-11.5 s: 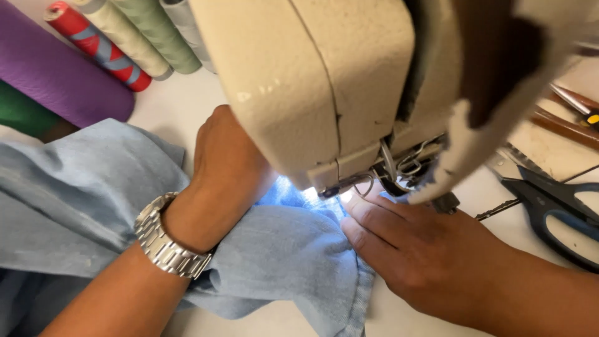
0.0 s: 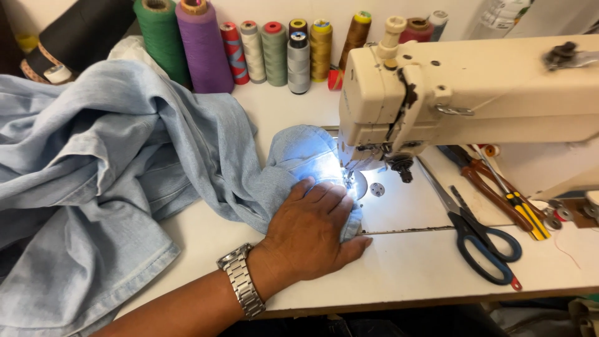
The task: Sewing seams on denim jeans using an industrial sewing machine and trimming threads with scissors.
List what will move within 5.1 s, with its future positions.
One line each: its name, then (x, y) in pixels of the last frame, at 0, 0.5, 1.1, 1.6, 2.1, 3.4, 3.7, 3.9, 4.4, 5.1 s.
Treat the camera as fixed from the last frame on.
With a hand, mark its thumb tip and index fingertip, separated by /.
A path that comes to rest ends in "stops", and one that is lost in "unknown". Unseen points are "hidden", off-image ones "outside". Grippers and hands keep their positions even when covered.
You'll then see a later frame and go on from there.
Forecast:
light blue denim jeans: (140, 164) (69, 199) (39, 220) (72, 200) (104, 175) (135, 181) (134, 183) (131, 186) (125, 193) (114, 189)
left hand: (367, 242)/(351, 199) (264, 246)/(280, 202) (202, 250)/(239, 215) outside/(322, 305) (345, 215)/(358, 191) (332, 201)/(349, 183) (350, 199)/(363, 189) (359, 207)/(370, 198) (334, 210)/(354, 195) (331, 196)/(338, 198)
right hand: outside/(490, 332) (322, 259)/(339, 233) outside (344, 253)/(327, 247) (377, 201)/(371, 196) (378, 211)/(371, 210) (374, 204)/(373, 196) (368, 203)/(369, 186) (373, 200)/(375, 194) (362, 204)/(368, 199)

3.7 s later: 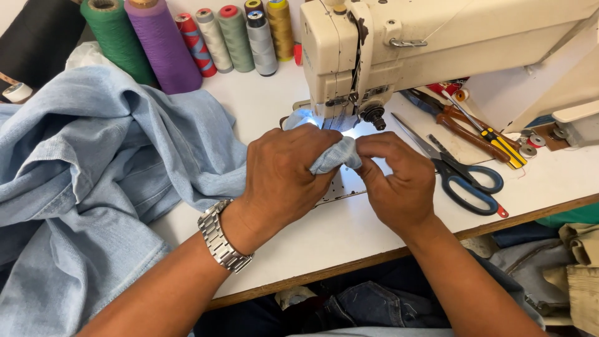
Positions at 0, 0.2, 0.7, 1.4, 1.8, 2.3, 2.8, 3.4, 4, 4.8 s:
light blue denim jeans: (112, 168) (110, 171) (107, 186) (96, 187) (100, 188) (99, 187) (107, 184) (156, 159) (160, 153) (172, 147)
left hand: (333, 152)/(343, 138) (342, 158)/(350, 145) (320, 169)/(337, 151) (317, 160)/(324, 161) (332, 167)/(331, 157) (326, 162)/(328, 161) (312, 187)/(315, 176) (338, 252)/(333, 176) (340, 249)/(333, 175) (339, 242)/(328, 168)
right hand: (356, 153)/(354, 146) (351, 153)/(348, 136) (355, 150)/(357, 146) (344, 155)/(350, 150) (342, 154)/(347, 152) (340, 157)/(344, 149) (355, 167)/(358, 168) (352, 213)/(343, 206) (354, 210)/(344, 201) (349, 203)/(341, 196)

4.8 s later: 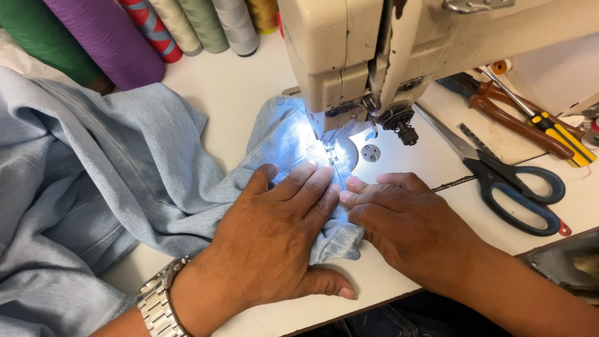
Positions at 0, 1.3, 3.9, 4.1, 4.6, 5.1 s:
light blue denim jeans: (108, 183) (123, 173) hidden outside outside outside
left hand: (355, 299)/(333, 185) (334, 254)/(321, 171) unknown
right hand: (362, 225)/(352, 218) (359, 179)/(345, 187) unknown

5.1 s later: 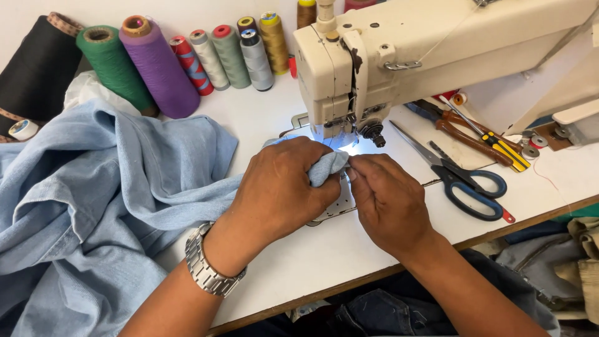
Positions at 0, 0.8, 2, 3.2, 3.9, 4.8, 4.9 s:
light blue denim jeans: (112, 201) (128, 202) (113, 210) (176, 187) (179, 180) (168, 184) (167, 184)
left hand: (334, 176)/(330, 157) (339, 177)/(340, 164) (308, 212)/(314, 205) (345, 256)/(335, 189) (336, 233)/(324, 182) (331, 214)/(310, 174) (332, 213)/(309, 172)
right hand: (356, 170)/(347, 162) (349, 175)/(360, 158) (357, 192)/(355, 178) (356, 230)/(341, 222) (356, 206)/(339, 206) (353, 185)/(333, 185) (355, 185)/(335, 183)

